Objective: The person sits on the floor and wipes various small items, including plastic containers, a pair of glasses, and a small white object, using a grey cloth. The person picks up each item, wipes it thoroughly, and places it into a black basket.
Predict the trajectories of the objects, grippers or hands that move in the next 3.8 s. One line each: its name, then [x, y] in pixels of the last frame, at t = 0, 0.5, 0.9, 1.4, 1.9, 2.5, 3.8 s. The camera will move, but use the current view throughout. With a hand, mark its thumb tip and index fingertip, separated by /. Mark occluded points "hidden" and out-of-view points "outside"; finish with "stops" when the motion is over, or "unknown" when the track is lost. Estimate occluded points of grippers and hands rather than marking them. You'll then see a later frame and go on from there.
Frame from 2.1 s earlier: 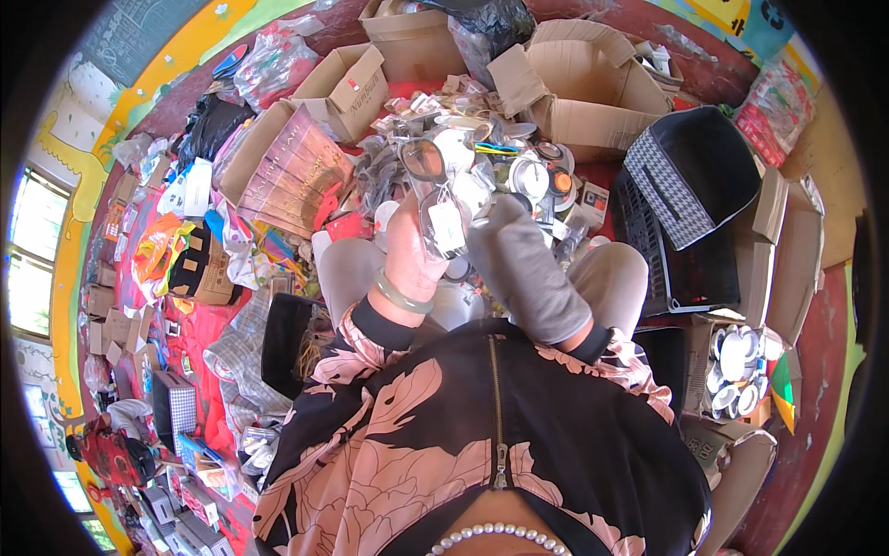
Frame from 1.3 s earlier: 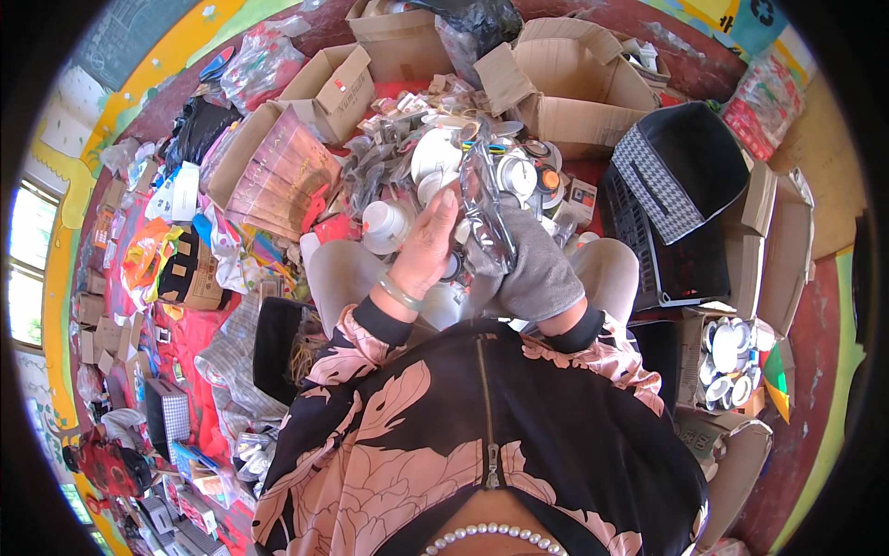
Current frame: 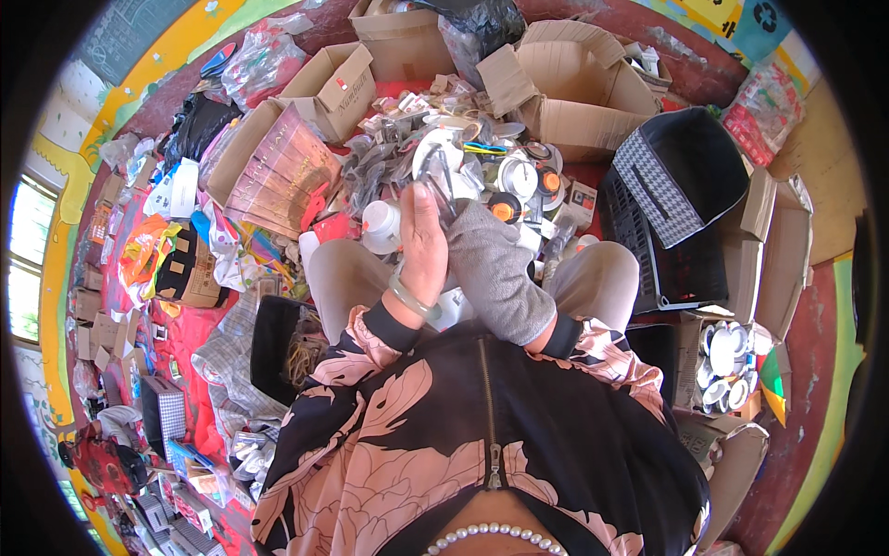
grey cloth: [497, 274] [526, 261] [523, 271] [525, 266] [512, 265] [503, 281] [491, 284]
brown glasses in clear plastic sleeve: [442, 188] [448, 215] [467, 295] [475, 291] [450, 236] [438, 251] [274, 349]
left hand: [420, 189]/[439, 193] [424, 195]/[449, 186] [479, 255]/[492, 250] [476, 254]/[484, 262] [431, 222]/[441, 209] [409, 211]/[438, 197] [274, 358]/[267, 353]
right hand: [468, 241]/[461, 223] [494, 242]/[492, 203] [494, 262]/[496, 233] [499, 233]/[502, 224] [474, 247]/[471, 227] [459, 262]/[458, 238] [471, 278]/[461, 250]

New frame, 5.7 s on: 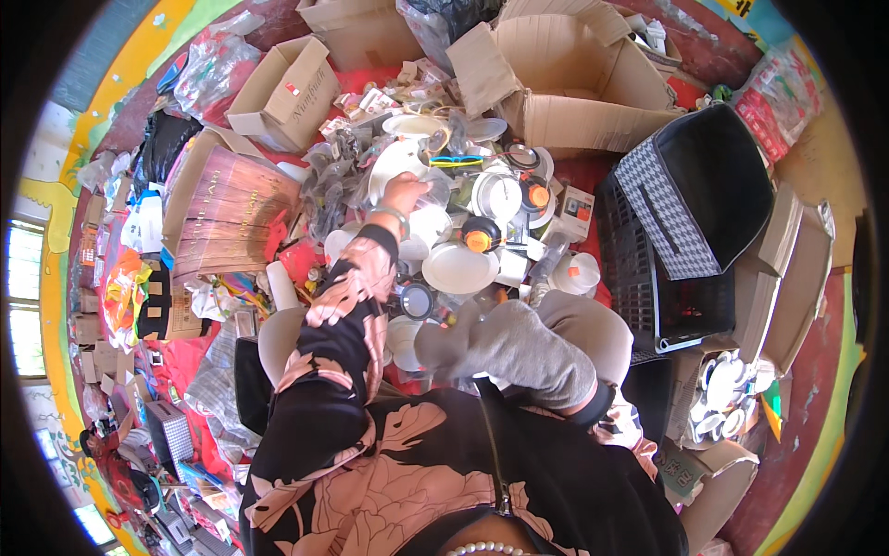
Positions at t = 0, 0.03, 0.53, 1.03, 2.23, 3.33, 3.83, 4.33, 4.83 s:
grey cloth: [517, 347] [518, 347] [529, 307] [501, 342] [539, 333] [443, 350] [442, 355] [447, 354] [458, 371]
grey glasses in clear plastic sleeve: [432, 188] [432, 192] [415, 242] [482, 266] [469, 324] [366, 294] [356, 295] [363, 292] [387, 288]
left hand: [429, 184]/[424, 186] [424, 185]/[420, 187] [409, 304]/[401, 246] [455, 341]/[466, 289] [460, 361]/[463, 304] [338, 268]/[377, 256] [318, 269]/[356, 246] [319, 266]/[358, 241] [367, 269]/[393, 258]
right hand: [460, 356]/[458, 339] [461, 355]/[460, 337] [499, 260]/[485, 251] [480, 299]/[486, 281] [500, 299]/[502, 265] [421, 357]/[402, 320] [418, 359]/[398, 326] [406, 336]/[398, 288] [439, 337]/[428, 307]

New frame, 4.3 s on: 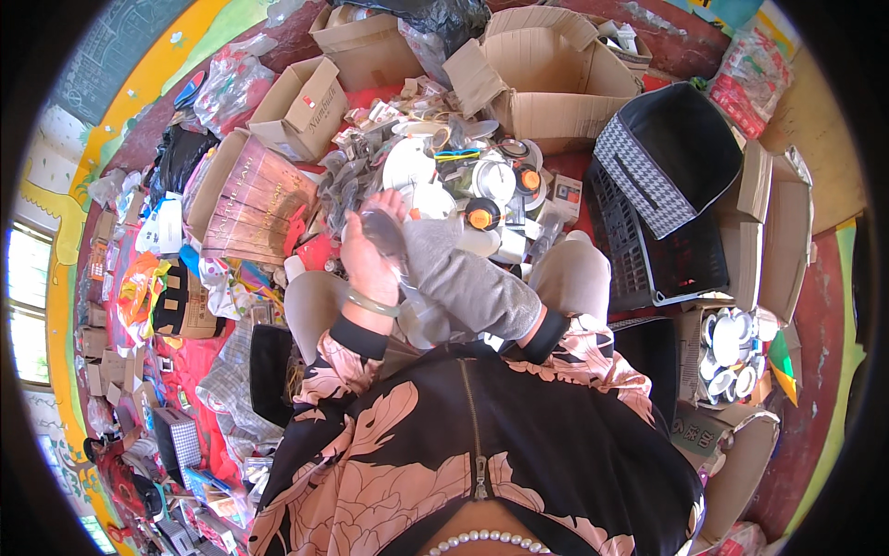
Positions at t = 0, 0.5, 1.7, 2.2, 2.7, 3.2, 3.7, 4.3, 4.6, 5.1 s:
grey cloth: [458, 278] [469, 287] [468, 288] [512, 251] [473, 293] [508, 257] [489, 267] [488, 280] [490, 285] [502, 262]
grey glasses in clear plastic sleeve: [385, 236] [404, 238] [412, 220] [462, 285] [404, 248] [465, 284] [392, 228] [398, 233] [401, 228] [384, 225]
left hand: [349, 213]/[382, 194] [388, 220]/[409, 214] [396, 209]/[425, 211] [447, 231]/[470, 239] [377, 200]/[413, 204] [443, 234]/[467, 252] [353, 203]/[381, 197] [358, 203]/[389, 194] [363, 205]/[412, 190] [363, 212]/[379, 205]
right hand: [423, 260]/[415, 223] [451, 257]/[441, 230] [427, 253]/[429, 244] [474, 236]/[473, 227] [437, 283]/[428, 280] [475, 219]/[473, 212] [452, 263]/[449, 234] [444, 275]/[442, 267] [452, 291]/[435, 254] [470, 245]/[465, 224]

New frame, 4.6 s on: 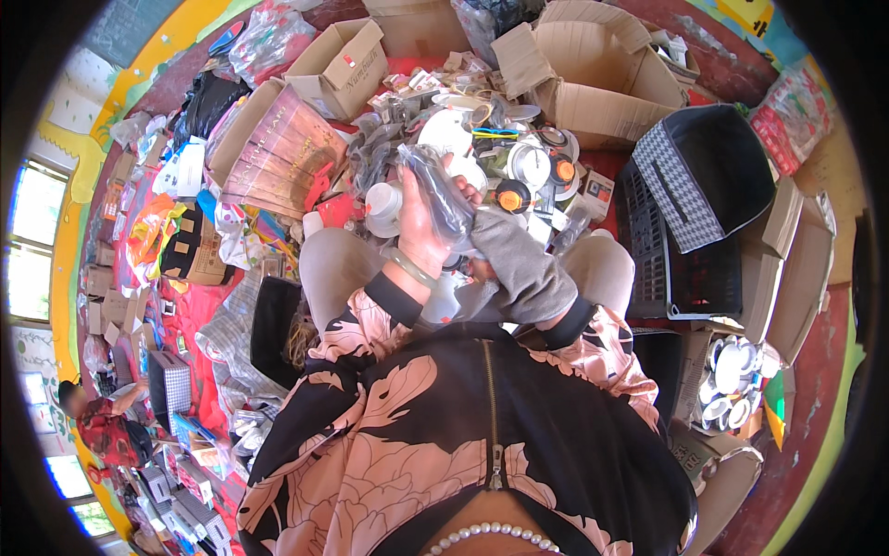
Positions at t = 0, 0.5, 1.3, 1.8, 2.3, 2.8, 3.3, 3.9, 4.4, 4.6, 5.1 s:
grey cloth: [521, 267] [535, 246] [541, 261] [534, 263] [528, 276] [501, 282] [501, 267] [498, 263] [538, 235] [526, 215] [542, 228]
grey glasses in clear plastic sleeve: [438, 195] [419, 189] [450, 187] [477, 235] [222, 307] [279, 342] [290, 330] hidden hidden hidden hidden
left hand: [402, 165]/[454, 158] [399, 173]/[417, 168] [457, 191]/[446, 162] [486, 269]/[496, 226] [229, 309]/[220, 296] [289, 355]/[278, 348] [294, 336]/[289, 326] [290, 323]/[283, 321] [332, 159]/[328, 161] [364, 163]/[357, 159] [378, 174]/[372, 170]
right hand: [481, 267]/[470, 226] [506, 223]/[504, 202] [508, 224]/[505, 213] [509, 230]/[518, 220] [501, 243]/[513, 237] [452, 252]/[465, 244] [457, 246]/[470, 240] [487, 232]/[496, 228] [504, 198]/[510, 193] [481, 239]/[500, 187] [511, 249]/[533, 210]

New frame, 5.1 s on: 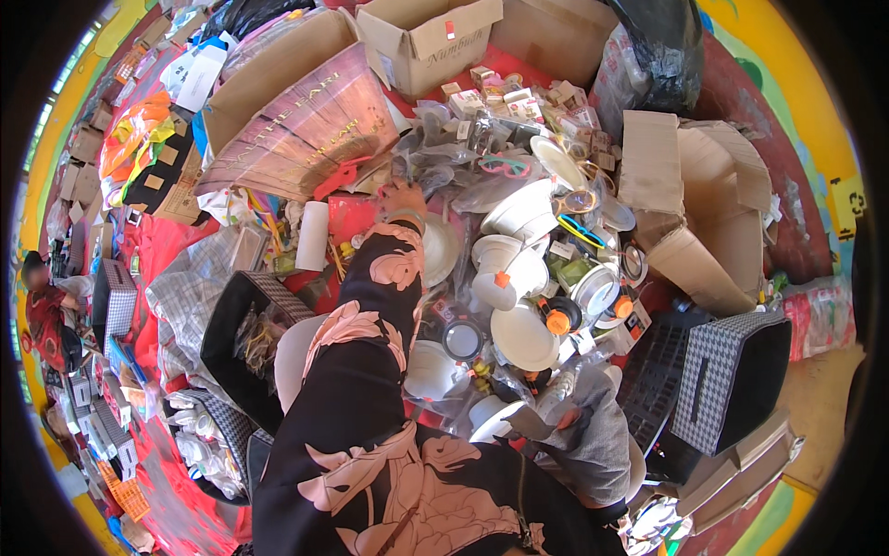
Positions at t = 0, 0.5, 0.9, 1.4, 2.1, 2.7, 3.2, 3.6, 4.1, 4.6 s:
grey cloth: [590, 434] [603, 467] [617, 476] [633, 479] [619, 531] [599, 499] [573, 476] [583, 466] [618, 485] [562, 480]
black glasses in clear plastic sleeve: [421, 170] [460, 158] [521, 285] [586, 350] [571, 540] [574, 511] [541, 504] [550, 504] [550, 494] [574, 497]
left hand: [416, 193]/[409, 182] [447, 186]/[449, 180] [508, 276]/[512, 270] [555, 323]/[572, 316] [580, 498]/[586, 483] [534, 475]/[541, 454] [531, 488]/[549, 449] [535, 495]/[560, 446] [527, 483]/[538, 426] [556, 481]/[558, 432]
right hand: [549, 439]/[591, 402] [546, 459]/[598, 413] [594, 455]/[625, 434] [665, 441]/[676, 433] [606, 522]/[638, 507] [600, 487]/[609, 474] [556, 449]/[573, 432] [578, 431]/[598, 413] [623, 455]/[642, 438] [601, 441]/[600, 409]

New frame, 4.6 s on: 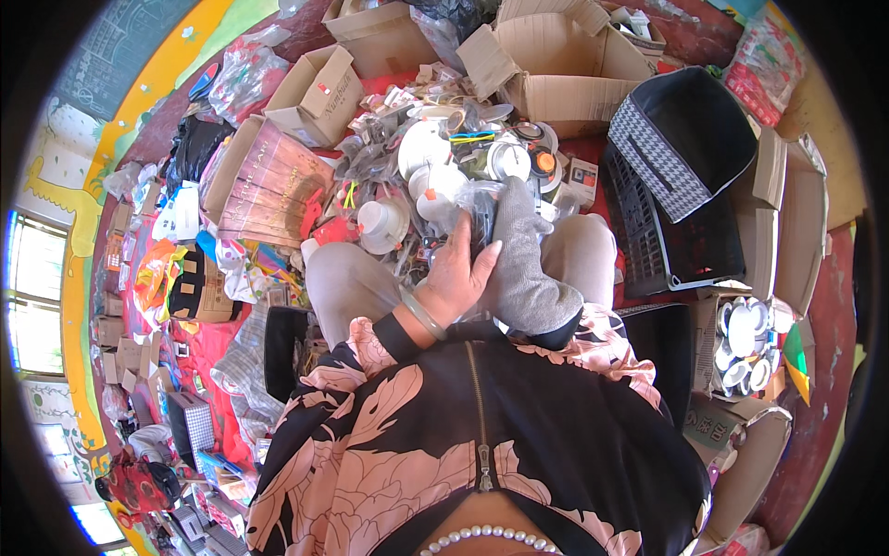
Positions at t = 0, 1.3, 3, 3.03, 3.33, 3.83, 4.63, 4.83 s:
grey cloth: [525, 264] [492, 254] [538, 254] [537, 254] [527, 263] [513, 251] [479, 260] [479, 260]
black glasses in clear plastic sleeve: [479, 222] [424, 204] [465, 233] [462, 230] [462, 231] [468, 232] [434, 195] [432, 198]
left hand: [493, 247]/[462, 210] [412, 188]/[434, 179] [442, 212]/[467, 212] [432, 211]/[460, 211] [438, 211]/[462, 207] [486, 252]/[486, 222] [432, 211]/[441, 197] [425, 210]/[434, 200]
right hand: [507, 201]/[495, 187] [452, 225]/[455, 203] [508, 219]/[498, 207] [503, 220]/[492, 210] [492, 241]/[477, 216] [504, 210]/[493, 209] [462, 250]/[458, 239] [454, 257]/[452, 237]

